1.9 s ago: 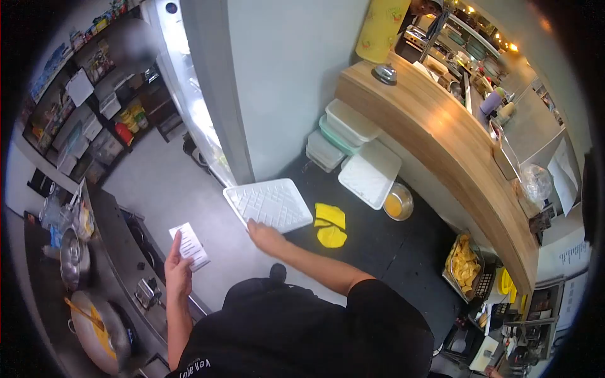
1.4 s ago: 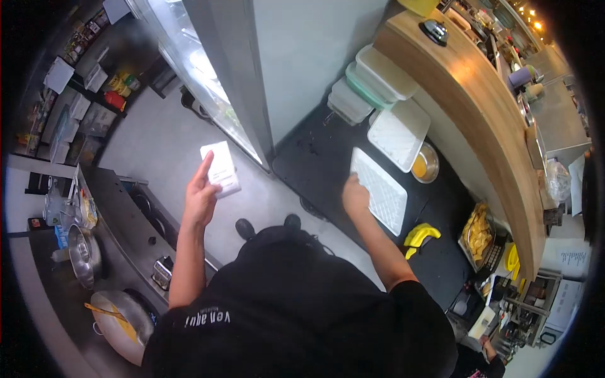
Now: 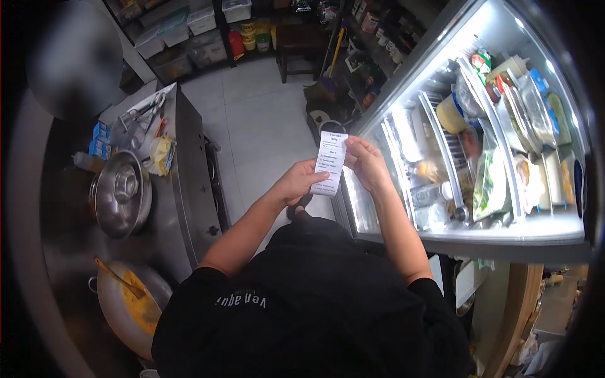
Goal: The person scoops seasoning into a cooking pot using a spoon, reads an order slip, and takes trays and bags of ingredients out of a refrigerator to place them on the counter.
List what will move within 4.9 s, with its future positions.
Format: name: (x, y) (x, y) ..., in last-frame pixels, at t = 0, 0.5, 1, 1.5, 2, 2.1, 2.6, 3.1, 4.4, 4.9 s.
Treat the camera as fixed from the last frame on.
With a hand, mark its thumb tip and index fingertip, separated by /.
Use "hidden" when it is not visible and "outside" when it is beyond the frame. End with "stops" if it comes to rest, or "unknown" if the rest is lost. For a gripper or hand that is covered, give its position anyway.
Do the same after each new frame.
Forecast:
printed order slip: (329, 163) (336, 68) (358, 44) (360, 51) (347, 77) (345, 79) (336, 80) (331, 50) (335, 74) (331, 119)
glass refrigerator door: (463, 146) (463, 146) (463, 146) (463, 146) (463, 146) (463, 146) (463, 146) (458, 149) (337, 267) (315, 282)
left hand: (329, 174)/(336, 166) (336, 74)/(341, 74) (354, 46)/(365, 52) (349, 52)/(363, 65) (334, 76)/(346, 95) (332, 80)/(343, 98) (322, 79)/(330, 97) (330, 46)/(330, 62) (338, 73)/(333, 85) (334, 120)/(329, 131)
right hand: (350, 142)/(344, 138) (348, 56)/(345, 55) (370, 39)/(372, 42) (385, 46)/(390, 51) (380, 75)/(394, 83) (373, 72)/(391, 86) (366, 72)/(390, 85) (398, 28)/(406, 23) (271, 176)/(295, 194) (227, 241)/(243, 249)

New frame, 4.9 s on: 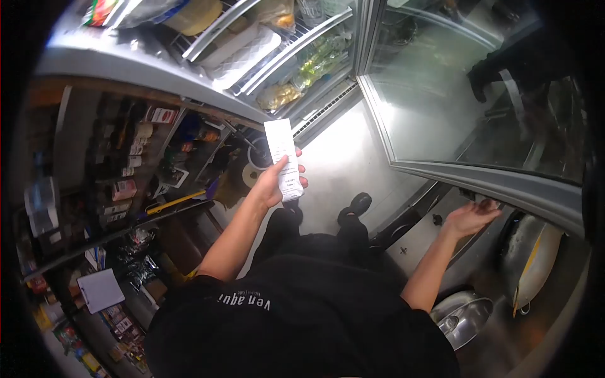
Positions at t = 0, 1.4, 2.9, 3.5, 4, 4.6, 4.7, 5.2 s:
printed order slip: (284, 160) (286, 152) (277, 167) (242, 174) (253, 168) (335, 141) (416, 172) (443, 173)
glass refrigerator door: (468, 99) (425, 109) (425, 109) (425, 109) (425, 109) (425, 109) (425, 109) (420, 74)
white tray of plastic-wrapped food: (238, 55) (350, 169) (470, 247) stops
shallow steel pan with bagged meat: hidden hidden hidden hidden (308, 107) (340, 152) (348, 173) (378, 214)
deep steel pan of bagged portions: hidden hidden hidden hidden (306, 118) (337, 161) (347, 182) (374, 226)
left hand: (285, 156)/(300, 154) (287, 156)/(296, 160) (277, 169)/(289, 176) (244, 175)/(251, 177) (256, 170)/(264, 173) (328, 150)/(331, 151) (389, 169)/(394, 167) (540, 184)/(542, 169)
right hand: (490, 207)/(486, 188) (368, 196)/(359, 191) (354, 174)/(356, 172) (283, 102)/(283, 101) (319, 128)/(319, 125) (354, 186)/(354, 183) (361, 201)/(361, 198) (377, 261)/(378, 254)

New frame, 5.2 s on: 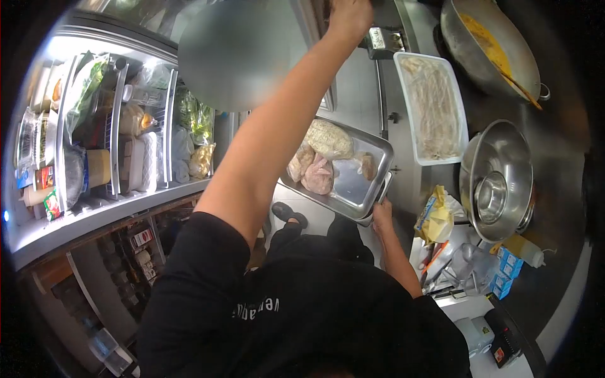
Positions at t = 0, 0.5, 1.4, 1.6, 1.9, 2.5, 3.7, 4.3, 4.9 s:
printed order slip: (267, 91) (247, 60) (178, 39) (181, 25) (175, 46) (134, 15) (176, 35) (185, 28) (183, 36)
glass refrigerator door: (255, 47) (134, 75) (86, 122) (86, 103) (86, 103) (86, 103) hidden hidden hidden
shallow steel pan with bagged meat: (336, 166) (342, 183) (289, 77) (270, 46) (243, 14) (200, 13) outside stops
deep steel pan of bagged portions: (340, 178) (346, 194) (305, 90) (285, 58) (258, 27) (214, 21) (193, 20) stops
left hand: outside (275, 57)/(263, 41) (169, 36)/(179, 31) (173, 22)/(181, 23) (179, 39)/(183, 38) (133, 13)/(138, 11) (171, 36)/(178, 33) (178, 29)/(187, 26) (176, 38)/(184, 34)
right hand: (373, 201)/(370, 195) (386, 211)/(383, 203) (341, 106)/(336, 101) (319, 65)/(315, 63) (284, 18)/(281, 21) (230, 2)/(234, 7) outside outside (192, 1)/(193, 2)

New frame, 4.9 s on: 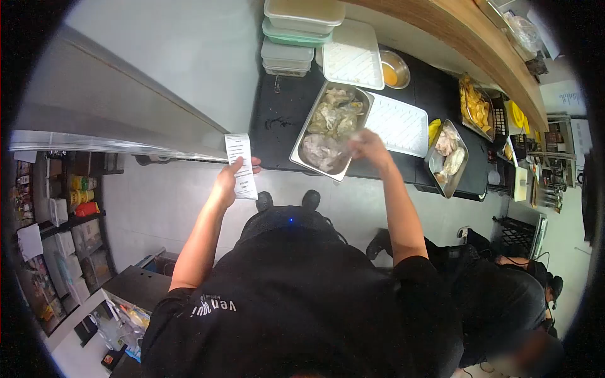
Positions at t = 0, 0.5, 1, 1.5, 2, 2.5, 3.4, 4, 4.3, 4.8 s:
printed order slip: (241, 166) (250, 175) (252, 180) (258, 179) (274, 170) (285, 141) (264, 162) (273, 162) (270, 153) (285, 137)
deep steel pan of bagged portions: (332, 129) (332, 129) (332, 129) (332, 129) (332, 129) (332, 128) (332, 129) (332, 129) (332, 129) (319, 130)
small plastic bag of raw seafood: (352, 144) (397, 111) (397, 111) (397, 111) (397, 111) (397, 111) (398, 110) (416, 116) stops
small plastic bag of raw seafood: hidden (325, 146) (384, 119) (390, 117) (390, 117) (390, 117) (390, 117) (396, 115) (414, 127) (419, 127)
small plastic bag of raw seafood: hidden hidden hidden (334, 145) (422, 120) stops
left hand: (240, 158)/(254, 160) (249, 167)/(263, 169) (251, 172)/(265, 174) (258, 171)/(272, 173) (275, 161)/(286, 163) (287, 131)/(297, 135) (262, 154)/(273, 156) (272, 152)/(282, 154) (271, 143)/(280, 147) (286, 128)/(293, 132)
right hand: (350, 144)/(353, 142) (329, 156)/(330, 154) (377, 126)/(380, 124) (343, 147)/(345, 147) (413, 151)/(402, 154) (347, 147)/(348, 145) (403, 108)/(409, 106) (402, 115)/(406, 113) (409, 124)/(415, 124) (334, 149)/(342, 138)

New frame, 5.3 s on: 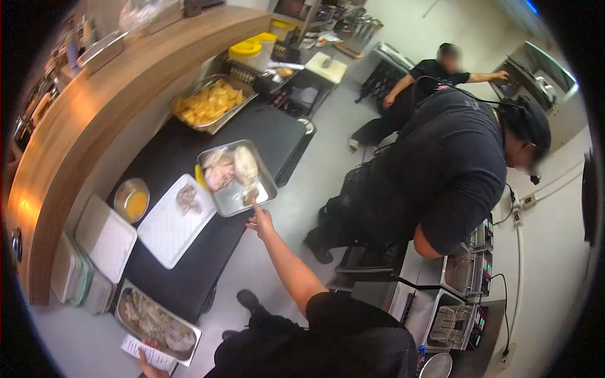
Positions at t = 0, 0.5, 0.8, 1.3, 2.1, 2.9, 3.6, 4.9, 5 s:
printed order slip: (149, 354) (134, 340) (138, 352) outside hidden hidden hidden outside outside
shallow steel pan with bagged meat: (236, 177) (251, 185) (242, 186) (245, 198) outside outside outside hidden hidden
left hand: (138, 348)/(143, 340) (130, 339)/(139, 327) (133, 351)/(142, 343) outside unknown
right hand: (249, 202)/(250, 212) (269, 202)/(266, 201) (254, 202)/(253, 198) (274, 225)/(268, 211) outside outside outside outside outside

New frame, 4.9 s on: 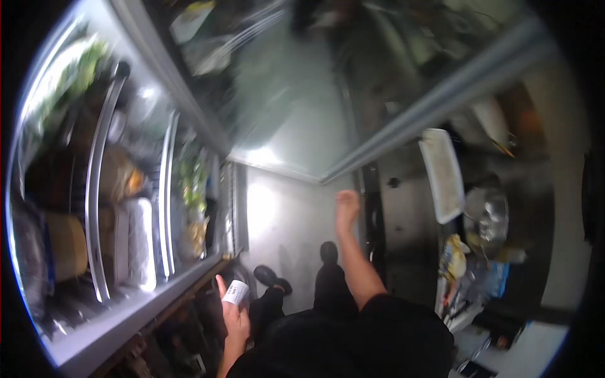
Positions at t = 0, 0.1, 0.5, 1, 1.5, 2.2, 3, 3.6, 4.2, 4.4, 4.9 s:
printed order slip: (235, 293) (250, 281) (417, 226) (474, 110) (453, 145) (402, 197) (426, 186) (432, 192) (383, 173) (362, 180) (373, 169)
glass refrigerator door: (302, 80) (302, 80) (302, 80) (283, 7) (237, 49) (189, 166) (217, 157) stops
wooden spatula: (491, 141) (491, 141) (491, 141) (491, 141) (488, 139) (484, 126) (487, 109) (491, 140) (471, 117) (481, 125) (470, 108)
left hand: (243, 300)/(239, 286) (255, 294)/(257, 279) (404, 242)/(420, 224) (469, 129)/(471, 122) (450, 150)/(443, 143) (406, 210)/(394, 212) (430, 184)/(430, 189) (437, 185)/(440, 193) (387, 164)/(388, 166) (366, 168)/(369, 167) (373, 158)/(375, 157)
right hand: (337, 193)/(335, 191) (404, 168)/(399, 161) (437, 132)/(430, 133) (383, 115)/(383, 105) (502, 148)/(507, 145) (504, 135)/(503, 134) (502, 119)/(501, 120) (507, 140)/(509, 143) (483, 121)/(484, 126) (500, 131)/(500, 133) (485, 120)/(485, 124)

